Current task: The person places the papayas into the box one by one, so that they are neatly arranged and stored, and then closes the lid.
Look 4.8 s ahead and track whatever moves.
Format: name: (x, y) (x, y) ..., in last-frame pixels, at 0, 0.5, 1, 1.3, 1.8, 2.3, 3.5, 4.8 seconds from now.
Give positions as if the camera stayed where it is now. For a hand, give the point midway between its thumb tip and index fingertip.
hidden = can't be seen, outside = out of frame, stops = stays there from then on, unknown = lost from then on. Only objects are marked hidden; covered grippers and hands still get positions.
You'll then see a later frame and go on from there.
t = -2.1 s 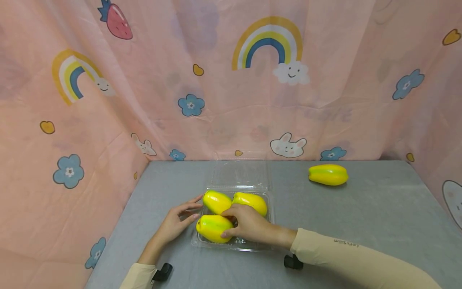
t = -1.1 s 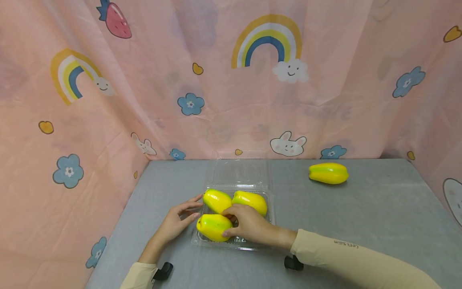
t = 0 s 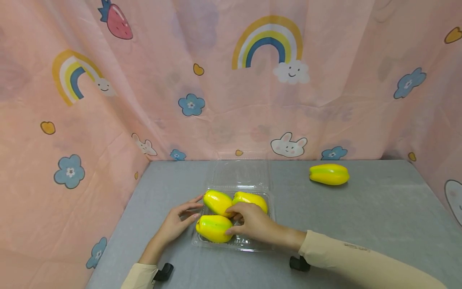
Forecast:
yellow papaya: (329, 174) (329, 174) (329, 174) (329, 174) (329, 174) (329, 174) (329, 174) (303, 178)
right hand: (232, 222) (248, 210) (281, 181) (302, 169) (327, 162) (336, 168) (337, 168) (312, 173)

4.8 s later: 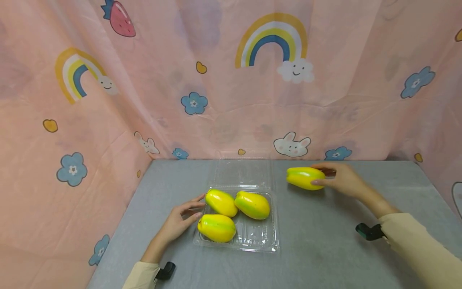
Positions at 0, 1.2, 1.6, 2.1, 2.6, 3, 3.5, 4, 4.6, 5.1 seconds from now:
yellow papaya: (306, 178) (273, 192) (264, 198) (256, 210) (252, 219) (251, 223) (249, 226) stops
right hand: (316, 173) (283, 188) (275, 194) (267, 207) (264, 215) (262, 220) (260, 223) (261, 226) stops

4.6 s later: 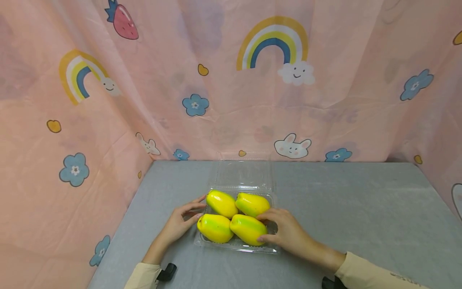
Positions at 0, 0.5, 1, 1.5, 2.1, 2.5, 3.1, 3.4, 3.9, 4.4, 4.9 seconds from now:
right hand: (262, 228) (262, 228) (262, 227) (270, 206) (283, 170) (280, 168) (279, 169) (279, 168) (279, 163) (282, 161) (281, 169)

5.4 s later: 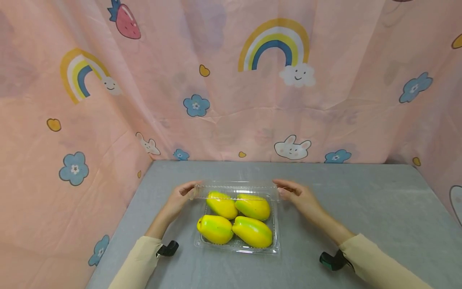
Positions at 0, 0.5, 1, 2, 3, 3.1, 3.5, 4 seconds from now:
yellow papaya: (215, 229) (215, 229) (215, 229) (215, 229) (220, 228) (221, 226) (223, 222) (226, 217)
yellow papaya: (253, 232) (253, 232) (253, 232) (253, 232) (254, 229) (255, 228) (258, 223) (259, 217)
clear plastic clamshell box: (238, 217) (237, 219) (238, 221) (238, 220) (239, 218) (240, 218) (242, 213) (244, 208)
left hand: (208, 185) (208, 199) (209, 206) (209, 218) (212, 217) (212, 216) (215, 212) (217, 208)
right hand: (281, 185) (280, 200) (280, 207) (280, 220) (281, 220) (281, 220) (283, 215) (284, 212)

